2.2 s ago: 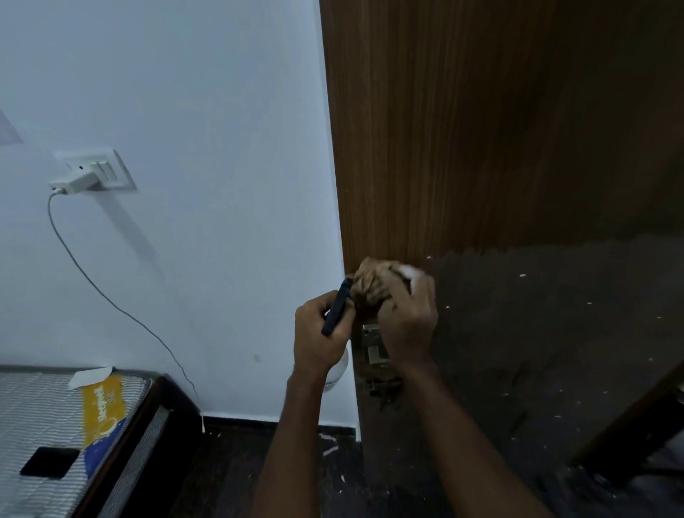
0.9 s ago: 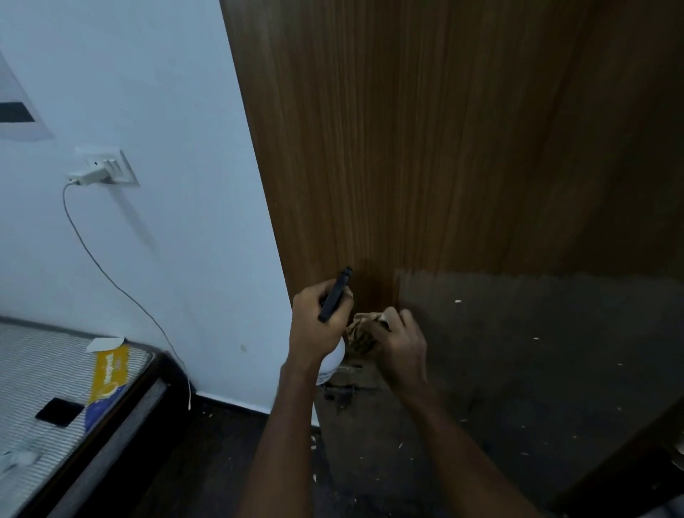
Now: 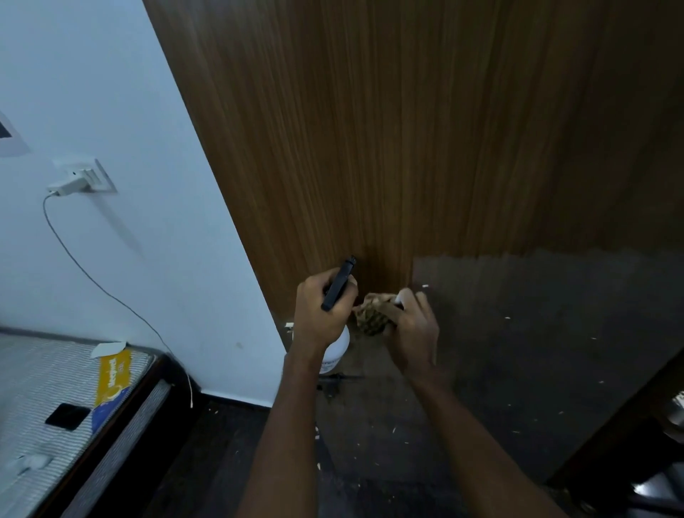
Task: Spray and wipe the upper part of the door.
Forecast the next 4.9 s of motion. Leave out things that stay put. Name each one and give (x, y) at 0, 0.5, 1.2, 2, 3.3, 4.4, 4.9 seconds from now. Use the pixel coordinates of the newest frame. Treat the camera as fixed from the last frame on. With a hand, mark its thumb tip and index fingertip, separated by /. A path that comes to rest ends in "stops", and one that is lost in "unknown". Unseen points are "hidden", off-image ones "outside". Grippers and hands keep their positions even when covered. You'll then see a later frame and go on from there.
white spray bottle with black nozzle: (336, 316) (368, 310) (402, 312) (434, 310) (515, 304) (577, 306) (615, 308)
tan checkered cloth: (374, 314) (403, 311) (456, 262) (487, 285) (539, 308) (620, 257) (639, 284)
left hand: (349, 279)/(348, 296) (384, 277)/(382, 295) (419, 279)/(415, 297) (454, 273)/(444, 294) (533, 268)/(527, 290) (593, 270)/(589, 290) (633, 273)/(634, 294)
right hand: (392, 302)/(383, 299) (412, 306)/(411, 300) (489, 264)/(471, 247) (518, 284)/(500, 271) (554, 299)/(549, 297) (657, 266)/(640, 246) (652, 285)/(641, 275)

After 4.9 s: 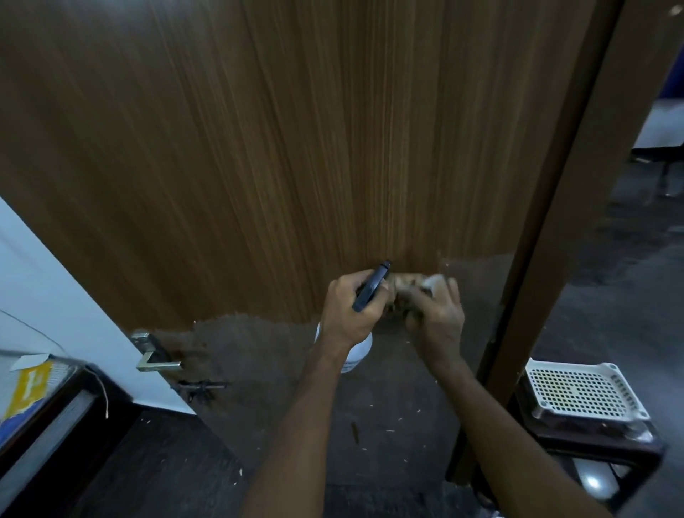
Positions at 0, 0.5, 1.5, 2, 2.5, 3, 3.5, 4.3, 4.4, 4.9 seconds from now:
white spray bottle with black nozzle: (358, 316) (383, 313) (431, 311) (418, 351) (404, 364) (401, 363) (395, 365) (365, 361) (361, 363) (341, 367)
tan checkered cloth: (405, 294) (424, 309) (485, 302) (481, 311) (453, 343) (452, 355) (454, 345) (401, 360) (396, 333) (375, 315)
left hand: (379, 284)/(370, 304) (405, 282)/(394, 301) (455, 281)/(445, 301) (445, 323)/(437, 338) (435, 342)/(424, 357) (425, 335)/(414, 352) (414, 335)/(404, 353) (383, 329)/(376, 348) (377, 331)/(371, 348) (353, 333)/(347, 350)
right hand: (414, 294)/(408, 285) (438, 305)/(431, 298) (501, 300)/(497, 289) (504, 324)/(499, 298) (456, 344)/(459, 334) (462, 361)/(461, 342) (473, 349)/(464, 331) (410, 363)/(405, 348) (409, 334)/(402, 323) (402, 316)/(387, 306)

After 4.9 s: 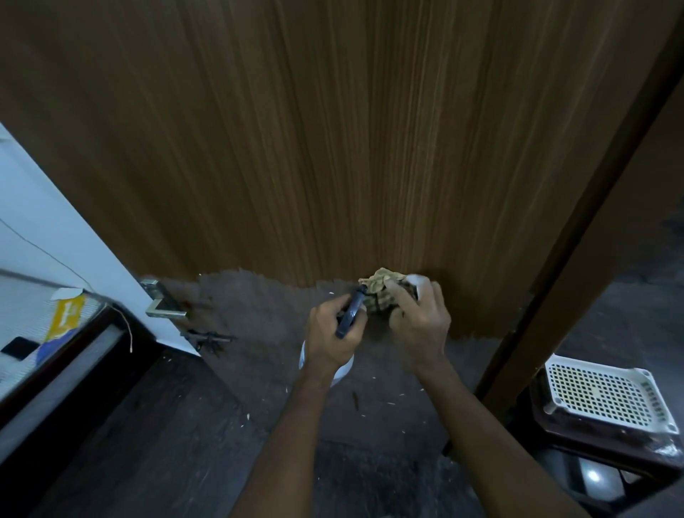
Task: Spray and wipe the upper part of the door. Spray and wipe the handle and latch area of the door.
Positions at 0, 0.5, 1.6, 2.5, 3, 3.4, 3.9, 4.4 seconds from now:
white spray bottle with black nozzle: (339, 340) (307, 338) (247, 332) (193, 337) (190, 337) (171, 324) (164, 324) (151, 321)
tan checkered cloth: (384, 289) (352, 295) (295, 301) (259, 296) (252, 276) (239, 307) (226, 289) (193, 269)
left hand: (357, 305)/(347, 323) (325, 305)/(314, 325) (270, 303)/(254, 319) (218, 309)/(199, 326) (214, 306)/(197, 323) (198, 299)/(183, 310) (193, 301)/(178, 310) (172, 296)/(171, 303)
right hand: (413, 294)/(397, 281) (372, 297)/(359, 289) (311, 302)/(301, 296) (281, 313)/(265, 285) (272, 292)/(257, 279) (255, 312)/(245, 307) (243, 298)/(231, 288) (214, 280)/(202, 267)

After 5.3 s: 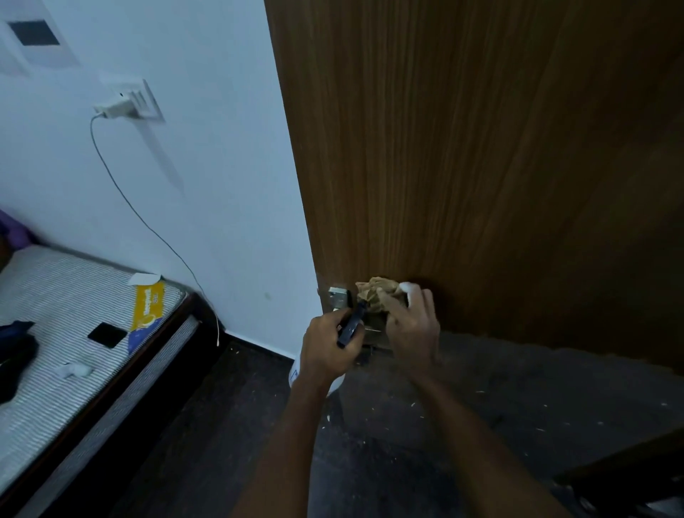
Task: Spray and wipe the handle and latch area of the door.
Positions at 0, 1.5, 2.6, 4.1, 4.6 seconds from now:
white spray bottle with black nozzle: (336, 350) (283, 342) (289, 338) (289, 354) (282, 351)
tan checkered cloth: (378, 294) (314, 294) (328, 309) (338, 332) (363, 328)
left hand: (361, 324)/(357, 328) (304, 315)/(303, 325) (312, 314)/(314, 318) (315, 337)/(312, 342) (307, 325)/(301, 336)
right hand: (398, 302)/(386, 293) (329, 293)/(321, 291) (330, 317)/(327, 313) (342, 350)/(348, 330) (363, 353)/(374, 328)

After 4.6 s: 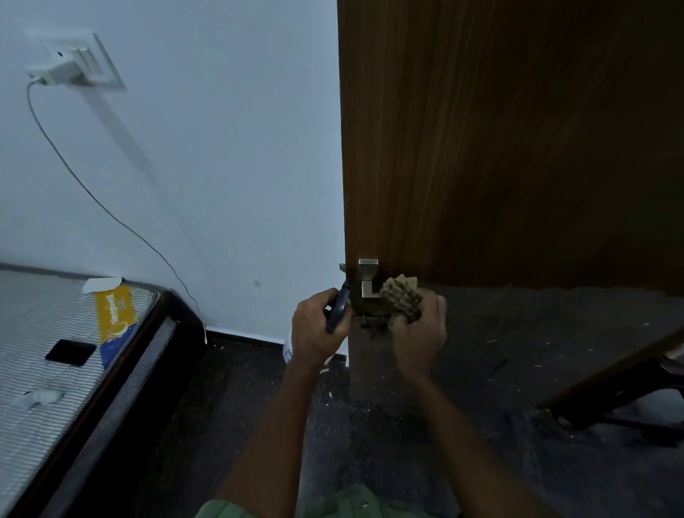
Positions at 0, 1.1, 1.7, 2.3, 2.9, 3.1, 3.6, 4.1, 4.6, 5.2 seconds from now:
white spray bottle with black nozzle: (326, 331) (343, 334) (347, 345) (346, 344) (330, 348) (332, 339) (335, 329) (331, 340) (310, 327) (292, 303)
tan checkered cloth: (401, 296) (392, 299) (395, 295) (400, 292) (390, 305) (386, 299) (416, 302) (364, 292) (352, 292) (345, 302)
left hand: (347, 301)/(343, 313) (367, 307)/(364, 314) (369, 317)/(367, 318) (370, 318)/(367, 324) (357, 327)/(349, 333) (359, 316)/(351, 324) (357, 305)/(353, 315) (354, 315)/(351, 321) (331, 301)/(329, 312) (318, 290)/(314, 296)
right hand: (403, 321)/(412, 294) (414, 307)/(405, 285) (404, 297)/(406, 285) (415, 300)/(410, 283) (386, 316)/(381, 309) (371, 314)/(363, 306) (414, 312)/(414, 298) (384, 314)/(370, 293) (348, 315)/(352, 294) (337, 308)/(337, 309)

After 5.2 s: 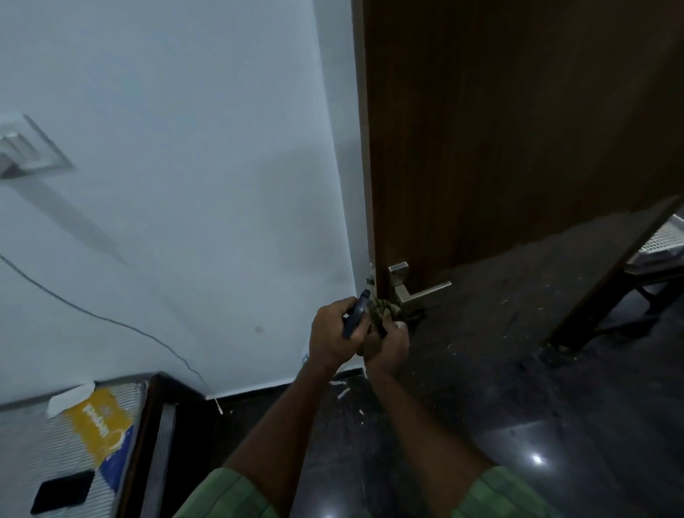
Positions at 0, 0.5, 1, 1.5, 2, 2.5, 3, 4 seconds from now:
white spray bottle with black nozzle: (345, 332) (362, 337) (396, 367) (389, 353) (390, 354) (401, 361) (395, 362) (447, 351)
tan checkered cloth: (382, 313) (392, 315) (434, 315) (418, 305) (397, 304) (421, 305) (433, 281) (460, 286)
left hand: (366, 310)/(364, 317) (384, 315)/(383, 315) (417, 336)/(414, 341) (406, 327)/(402, 339) (400, 327)/(401, 341) (427, 326)/(419, 332) (421, 328)/(420, 338) (465, 312)/(466, 326)
right hand: (377, 322)/(376, 323) (391, 316)/(388, 322) (446, 318)/(438, 301) (434, 311)/(425, 295) (402, 315)/(396, 307) (433, 309)/(421, 312) (448, 284)/(437, 283) (471, 284)/(464, 290)

